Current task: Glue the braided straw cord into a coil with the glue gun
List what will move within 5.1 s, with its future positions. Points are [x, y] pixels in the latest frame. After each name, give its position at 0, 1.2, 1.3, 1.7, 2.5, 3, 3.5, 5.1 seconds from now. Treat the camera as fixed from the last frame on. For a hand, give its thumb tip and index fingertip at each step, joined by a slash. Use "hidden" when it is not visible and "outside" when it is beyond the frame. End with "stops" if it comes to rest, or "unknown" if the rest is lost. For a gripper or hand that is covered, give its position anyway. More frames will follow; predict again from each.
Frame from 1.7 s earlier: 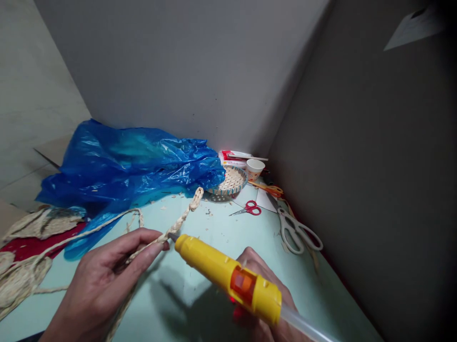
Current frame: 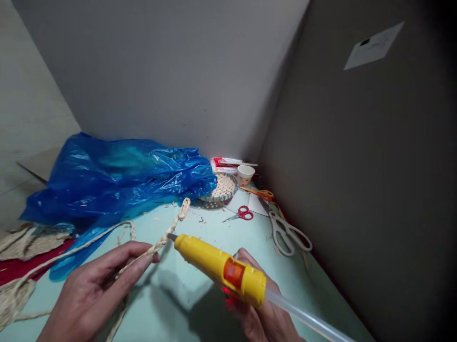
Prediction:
yellow hot glue gun: [223, 270] [213, 297] [211, 294] [212, 294] [237, 240] [229, 258] [220, 269] [220, 269]
braided straw cord: [166, 237] [167, 239] [167, 239] [167, 239] [148, 223] [160, 229] [175, 261] [171, 262]
left hand: [154, 257]/[152, 255] [153, 257]/[153, 251] [153, 256]/[154, 250] [154, 256]/[157, 251] [142, 234]/[148, 238] [145, 244]/[153, 248] [154, 268]/[161, 286] [143, 276]/[162, 260]
right hand: [221, 293]/[216, 289] [208, 314]/[217, 309] [209, 307]/[217, 305] [208, 309]/[218, 307] [245, 236]/[222, 246] [220, 262]/[230, 282] [227, 230]/[218, 228] [162, 320]/[151, 334]

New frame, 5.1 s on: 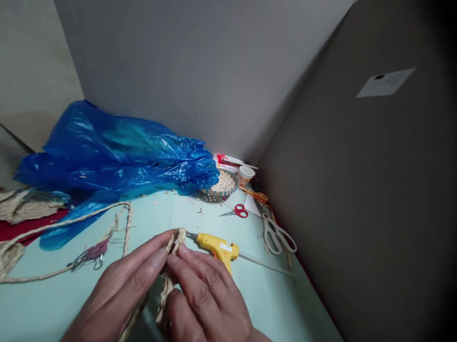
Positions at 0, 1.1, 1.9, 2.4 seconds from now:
braided straw cord: [175, 243] [174, 259] [183, 296] [184, 297]
left hand: [145, 254]/[162, 242] [171, 270]/[184, 242] [175, 292]/[196, 259] [180, 298]/[195, 255]

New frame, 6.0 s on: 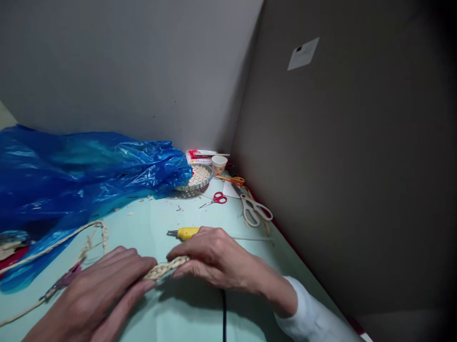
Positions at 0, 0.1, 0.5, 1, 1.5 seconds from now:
braided straw cord: [164, 269] [161, 273] [147, 274] [156, 268] [173, 257]
right hand: [168, 282]/[164, 261] [166, 280]/[172, 283] [165, 268]/[159, 277] [173, 253]/[173, 228] [168, 281]/[165, 242]

